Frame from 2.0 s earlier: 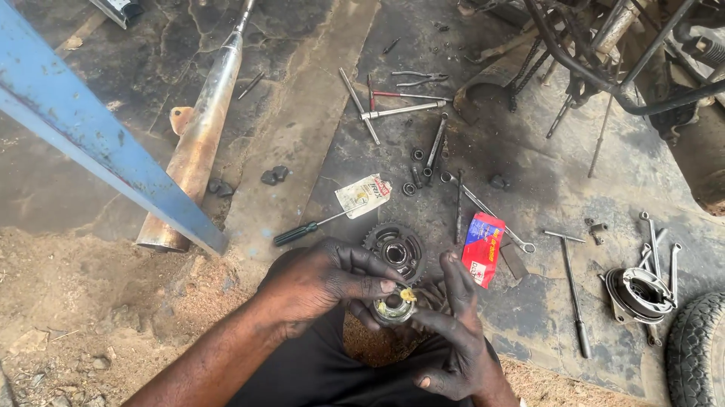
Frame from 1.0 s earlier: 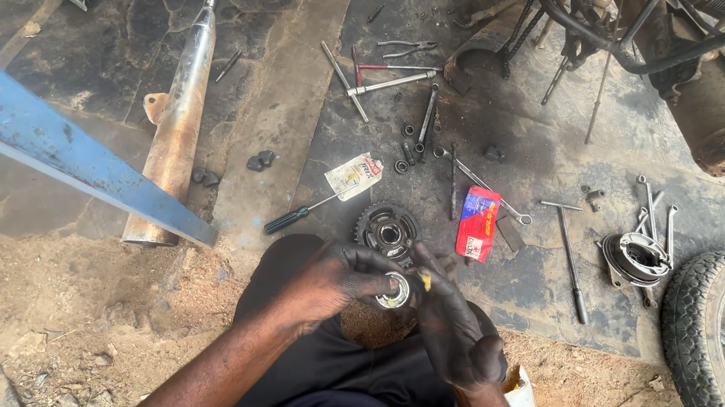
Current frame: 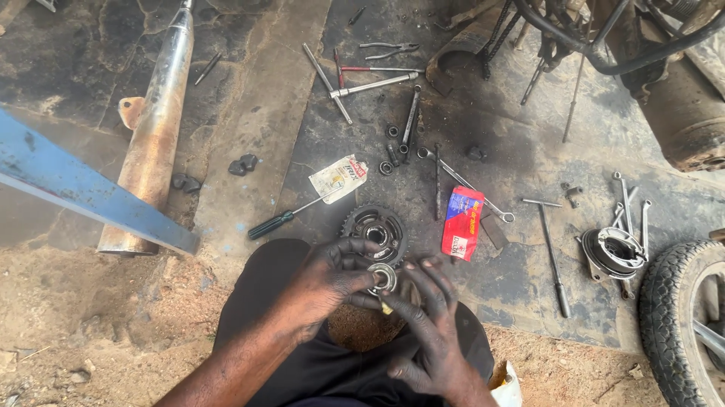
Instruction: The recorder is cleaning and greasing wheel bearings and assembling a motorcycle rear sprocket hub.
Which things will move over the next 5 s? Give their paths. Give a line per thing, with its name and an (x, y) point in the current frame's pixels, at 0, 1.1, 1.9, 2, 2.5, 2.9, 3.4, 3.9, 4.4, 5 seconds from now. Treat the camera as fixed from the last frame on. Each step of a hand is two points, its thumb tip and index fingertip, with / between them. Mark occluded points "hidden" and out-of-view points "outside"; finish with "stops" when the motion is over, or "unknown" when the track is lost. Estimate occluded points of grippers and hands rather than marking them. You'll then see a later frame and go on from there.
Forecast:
small steel ball bearing: (381, 279) (392, 286) (394, 290) (392, 285) (391, 282) (399, 284) (396, 287) (397, 282) (387, 286) (335, 218)
left hand: (375, 275)/(380, 260) (386, 275)/(386, 274) (390, 276)/(399, 280) (386, 270)/(396, 273) (387, 267)/(392, 269) (396, 277)/(400, 271) (391, 274)/(395, 278) (393, 272)/(395, 273) (379, 282)/(382, 280) (330, 212)/(335, 210)
right hand: (384, 372)/(386, 294) (416, 344)/(403, 274) (408, 360)/(411, 284) (410, 364)/(413, 292) (391, 350)/(404, 275) (477, 348)/(410, 292) (413, 361)/(413, 295) (378, 359)/(400, 293) (401, 331)/(415, 285) (416, 285)/(423, 251)

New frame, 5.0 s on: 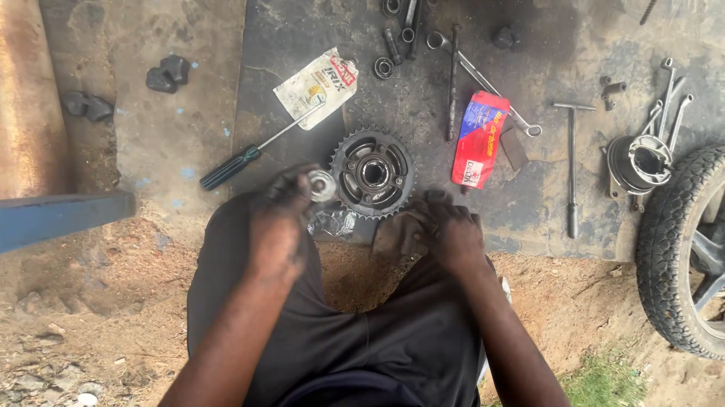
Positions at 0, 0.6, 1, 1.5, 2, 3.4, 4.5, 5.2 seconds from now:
dirty brown rag: (399, 235) (399, 235) (399, 235) (399, 235) (399, 235) (399, 235) (431, 213) (409, 181)
left hand: (312, 180)/(318, 172) (336, 129)/(322, 141) (337, 136)/(321, 140) (335, 135)/(321, 127) (338, 135)/(323, 127) (332, 152)/(318, 152) (330, 146)/(315, 148) (334, 146)/(309, 141)
right hand: (419, 237)/(428, 196) (416, 199)/(420, 172) (387, 167)/(360, 160) (383, 183)/(358, 152) (393, 190)/(377, 164) (381, 141)/(381, 91) (488, 179)/(482, 179) (430, 190)/(429, 176)

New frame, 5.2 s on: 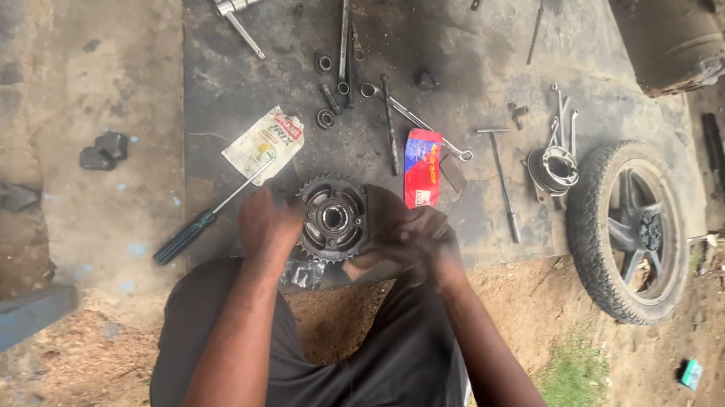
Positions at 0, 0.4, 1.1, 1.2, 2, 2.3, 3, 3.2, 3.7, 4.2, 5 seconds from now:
dirty brown rag: (391, 232) (349, 223) (358, 213) (357, 207) (380, 217) (364, 205) (368, 217) (351, 231) (378, 224) (364, 215) (421, 235)
left hand: (302, 200)/(276, 197) (301, 208)/(282, 213) (297, 209)/(288, 216) (293, 209)/(286, 213) (290, 206)/(288, 207) (293, 208)/(290, 209) (290, 208)/(289, 208) (295, 211)/(288, 214) (292, 208)/(292, 210) (294, 208)/(291, 213) (304, 191)/(291, 192)
right hand: (404, 232)/(399, 219) (335, 226)/(334, 217) (338, 240)/(335, 226) (337, 242)/(334, 224) (385, 242)/(380, 220) (372, 234)/(350, 219) (336, 235)/(350, 211) (342, 205)/(334, 205) (379, 244)/(381, 224) (342, 242)/(331, 213) (440, 259)/(462, 225)

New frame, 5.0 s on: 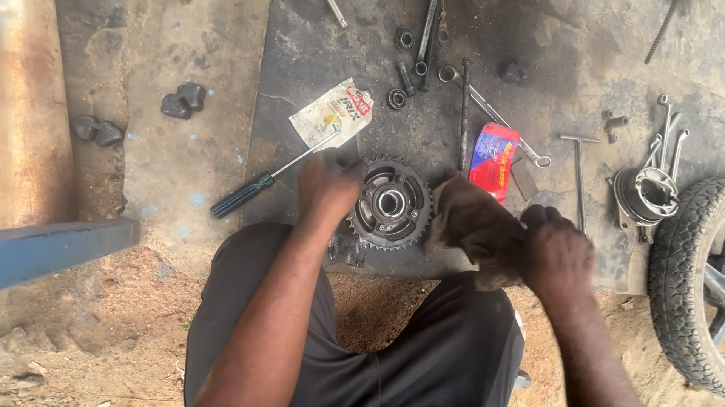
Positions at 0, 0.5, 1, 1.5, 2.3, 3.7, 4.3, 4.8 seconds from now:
small steel ball bearing: hidden (403, 254) (408, 226) (387, 154) (406, 176) (390, 193) (389, 190) (392, 184)
dirty brown rag: (476, 230) (472, 201) stops
long dark steel axle bolt: (464, 115) (464, 115) (464, 115) (464, 115) (464, 115) (464, 115) (464, 98) (478, 132)
left hand: (363, 162)/(349, 161) (403, 243)/(411, 230) (396, 250)/(399, 235) (364, 185)/(351, 163) (375, 184)/(357, 156) (396, 207)/(391, 184) (386, 197)/(397, 175) (382, 198)/(396, 181)
right hand: (496, 258)/(529, 225) (430, 240)/(402, 239) (413, 250)/(390, 250) (410, 171)/(417, 152) (415, 179)/(413, 161) (400, 179)/(403, 173) (462, 113)/(460, 111) (483, 130)/(471, 130)

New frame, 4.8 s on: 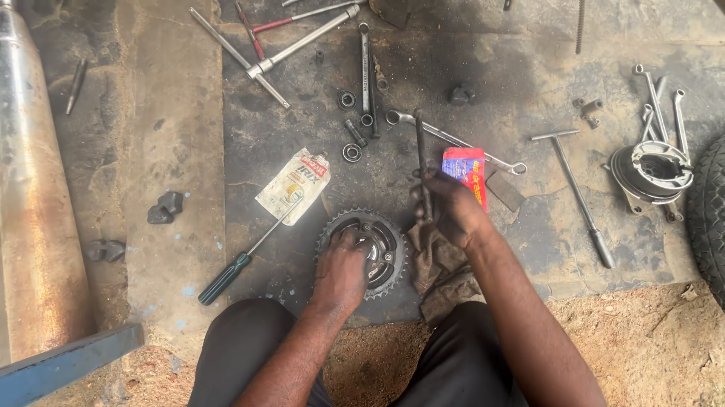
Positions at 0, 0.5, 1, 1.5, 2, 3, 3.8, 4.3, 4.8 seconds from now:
small steel ball bearing: (367, 249) (350, 248) stops
dirty brown rag: (442, 271) (442, 271) (480, 224) (530, 203) stops
long dark steel axle bolt: (424, 181) (341, 266) (320, 263) hidden hidden (279, 271) (280, 272) (279, 273) (273, 271)
steel hammer with metal handle: hidden hidden hidden outside outside (391, 246) (386, 247) (381, 250) (378, 260)
red and blue grease pouch: (466, 177) (466, 177) (474, 181) (482, 197) stops
left hand: (356, 267)/(366, 247) (301, 239)/(324, 237) (330, 254)/(324, 244) unknown
right hand: (427, 177)/(418, 180) (397, 303)/(384, 282) (545, 236)/(546, 226) outside/(669, 397) outside (376, 255)/(398, 246) (364, 253)/(384, 238) (359, 257)/(383, 245) (355, 268)/(367, 244)

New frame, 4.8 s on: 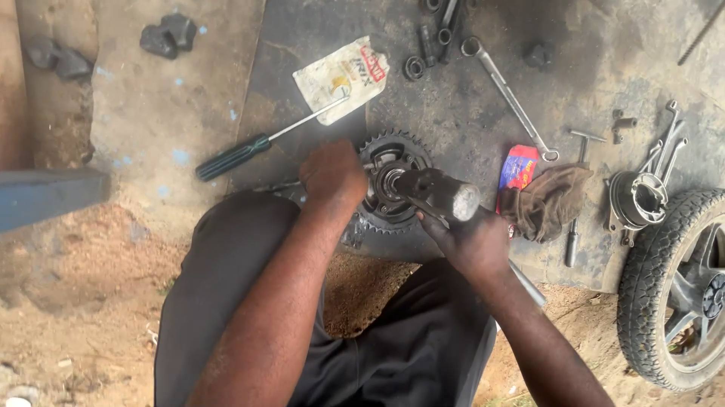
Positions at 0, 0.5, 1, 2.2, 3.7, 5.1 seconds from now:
long dark steel axle bolt: (301, 183) (303, 192) (307, 187) (305, 193) (463, 209) (454, 213)
steel hammer with metal handle: (470, 226) (469, 221) (456, 219) (462, 219) hidden (645, 251)
left hand: (348, 171)/(347, 167) (351, 173)/(350, 169) (353, 175)/(355, 170) (351, 180)/(351, 174) (536, 216)/(531, 215) (527, 219)/(520, 219)
right hand: (415, 218)/(433, 196) (422, 208)/(448, 206) (415, 205)/(446, 208) (412, 210)/(440, 206) unknown

